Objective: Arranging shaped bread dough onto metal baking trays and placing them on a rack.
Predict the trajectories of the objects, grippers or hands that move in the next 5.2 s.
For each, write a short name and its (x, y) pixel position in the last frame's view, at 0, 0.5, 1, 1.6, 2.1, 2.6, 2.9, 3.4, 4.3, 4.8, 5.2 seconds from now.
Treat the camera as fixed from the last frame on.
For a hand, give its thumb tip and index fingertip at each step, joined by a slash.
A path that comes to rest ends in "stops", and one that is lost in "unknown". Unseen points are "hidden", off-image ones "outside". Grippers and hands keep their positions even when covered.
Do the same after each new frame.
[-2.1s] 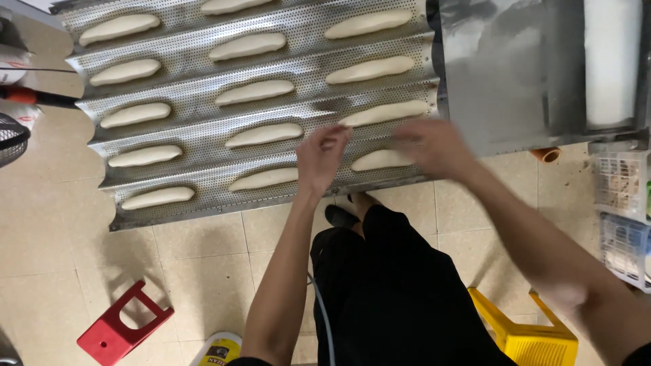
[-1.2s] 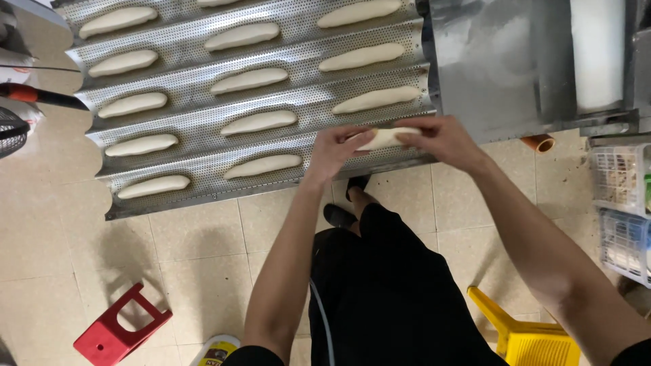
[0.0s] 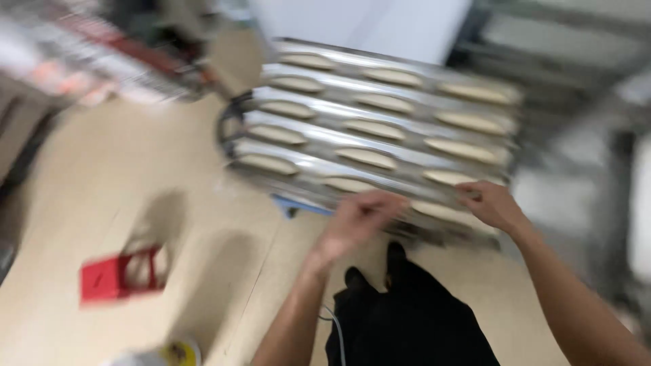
perforated metal baguette tray: hidden outside outside outside outside (301, 232) (326, 159) (349, 74) (363, 2) stops
shaped dough piece: hidden hidden hidden hidden hidden (182, 228) (182, 228) (182, 228) outside outside outside
right hand: (460, 199)/(457, 186) (336, 286)/(326, 281) outside outside (269, 327)/(278, 330) (426, 147)/(428, 167) (499, 139)/(494, 147) (506, 96)/(503, 106) outside outside outside

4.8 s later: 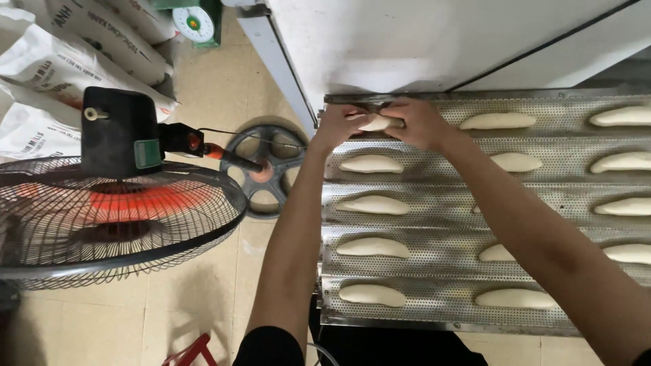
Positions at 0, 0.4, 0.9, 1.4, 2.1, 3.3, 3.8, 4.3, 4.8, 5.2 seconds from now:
shaped dough piece: (371, 164) (371, 164) (371, 164) (369, 157) (377, 153) (372, 149) stops
shaped dough piece: (372, 205) (372, 205) (372, 205) (372, 205) (372, 205) (375, 195) (375, 189) (370, 191) (371, 186) (371, 186)
shaped dough piece: (372, 247) (372, 247) (372, 247) (372, 247) (372, 247) (372, 247) (372, 247) (372, 247) (372, 247) (369, 228)
left hand: (374, 118)/(366, 112) (367, 113)/(361, 108) (355, 122)/(342, 115) (361, 142)/(364, 148) (357, 153)/(353, 145) (369, 177)/(372, 183) (372, 185)/(367, 175) (345, 189)/(340, 183) (331, 192)/(324, 186) (364, 216)/(366, 216)
right hand: (385, 128)/(377, 111) (399, 128)/(394, 111) (424, 122)/(424, 112) (364, 168)/(361, 155) (400, 159)/(399, 146) (375, 200)/(365, 185) (389, 195)/(384, 179) (403, 192)/(406, 182) (368, 227)/(361, 214) (368, 235)/(362, 215)

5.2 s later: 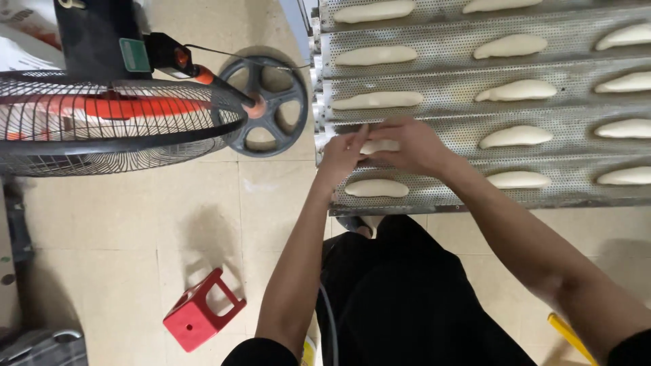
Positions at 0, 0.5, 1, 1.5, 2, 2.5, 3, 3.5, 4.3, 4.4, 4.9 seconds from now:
shaped dough piece: (378, 146) (380, 141) (383, 142) (386, 123) stops
shaped dough piece: (376, 188) (376, 188) (376, 188) (360, 176) (369, 167) (383, 174) (404, 157) stops
shaped dough piece: (501, 3) hidden hidden hidden hidden hidden hidden outside outside outside outside
left hand: (373, 131)/(374, 136) (369, 130)/(368, 123) (354, 142)/(351, 136) (357, 155)/(362, 154) (371, 156)/(366, 142) (356, 165)/(352, 154) (356, 159)/(351, 151) (455, 4)/(449, 6) outside outside outside/(430, 1)
right hand: (376, 157)/(369, 138) (390, 150)/(387, 127) (421, 147)/(417, 132) (365, 174)/(361, 164) (389, 171)/(385, 148) (415, 169)/(416, 157) (439, 158)/(436, 145) (481, 8)/outside outside outside (513, 16)/(505, 10)

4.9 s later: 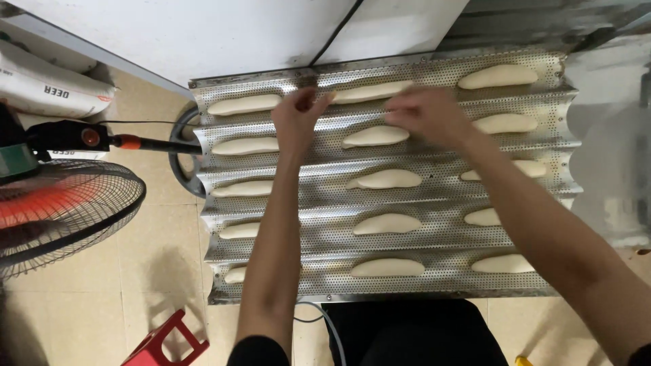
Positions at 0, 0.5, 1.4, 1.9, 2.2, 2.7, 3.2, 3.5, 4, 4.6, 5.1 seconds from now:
shaped dough piece: (386, 179) (386, 179) (386, 179) (365, 175) (393, 179) (383, 178) (372, 185) (367, 176) stops
shaped dough piece: (388, 224) (388, 224) (388, 224) (388, 224) (388, 224) (388, 224) (388, 224) (388, 224) (390, 233) (387, 231) (373, 223)
left hand: (335, 99)/(318, 98) (372, 125)/(369, 127) (342, 137)/(335, 128) (354, 156)/(352, 151) (385, 163)/(385, 168) (380, 173)/(374, 159) (345, 185)/(337, 173) (337, 180)/(323, 167) (387, 213)/(386, 208) (373, 221)/(366, 205) (343, 215)/(337, 202)
right hand: (386, 117)/(383, 107) (383, 147)/(375, 122) (410, 131)/(410, 123) (370, 178)/(364, 170) (393, 185)/(387, 169) (405, 184)/(401, 164) (412, 179)/(412, 171) (393, 197)/(390, 186) (389, 229)/(382, 210) (414, 221)/(411, 208) (414, 213)/(412, 205)

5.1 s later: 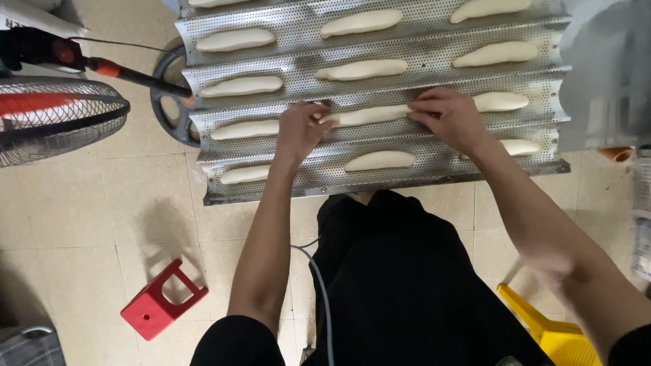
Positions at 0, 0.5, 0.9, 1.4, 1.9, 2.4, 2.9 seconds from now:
shaped dough piece: (368, 115) (363, 102) stops
shaped dough piece: (379, 161) (354, 153) (378, 152) (363, 141) (355, 137) (374, 133) (374, 133)
left hand: (336, 124)/(329, 113) (348, 137)/(349, 128) (379, 151)/(374, 142) (344, 137)/(340, 130) (329, 140)/(318, 131) (372, 43)/(375, 41) outside
right hand: (410, 114)/(408, 105) (366, 160)/(357, 146) (393, 159)/(389, 139) (397, 140)/(395, 127) (398, 135)/(394, 124) (477, 25)/(476, 16) outside

